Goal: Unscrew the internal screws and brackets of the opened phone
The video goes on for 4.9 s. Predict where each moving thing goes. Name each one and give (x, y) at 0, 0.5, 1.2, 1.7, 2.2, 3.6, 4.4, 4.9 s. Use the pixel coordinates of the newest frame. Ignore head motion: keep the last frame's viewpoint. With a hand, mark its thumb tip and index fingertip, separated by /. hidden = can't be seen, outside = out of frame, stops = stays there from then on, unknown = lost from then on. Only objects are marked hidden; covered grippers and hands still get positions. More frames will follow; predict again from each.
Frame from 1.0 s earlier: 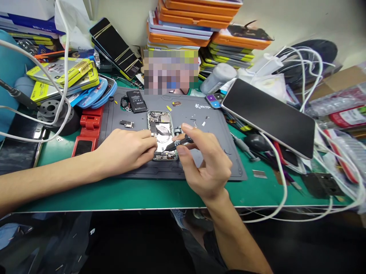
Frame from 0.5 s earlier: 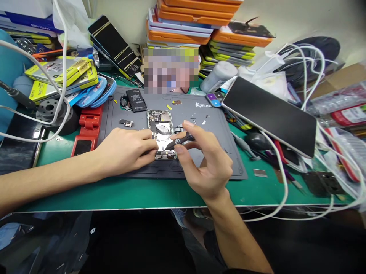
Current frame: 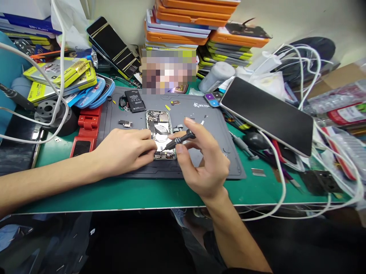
dark precision screwdriver: (178, 141) (177, 142) (176, 142) (177, 141) (177, 142) (175, 144) (158, 143) (168, 140)
small silver metal bracket: hidden hidden (158, 148) (158, 148) (158, 148) (156, 143) (136, 138) (136, 138)
left hand: (153, 151)/(151, 151) (153, 151)/(151, 151) (153, 142)/(151, 145) (152, 143)/(150, 145) (153, 144)/(151, 145) (152, 136)/(153, 143) (138, 98)/(137, 129) (147, 107)/(141, 132)
right hand: (178, 148)/(190, 124) (181, 147)/(185, 126) (177, 148)/(185, 126) (181, 148)/(189, 125) (179, 150)/(187, 126) (176, 148)/(182, 129) (157, 152)/(163, 127) (164, 148)/(179, 124)

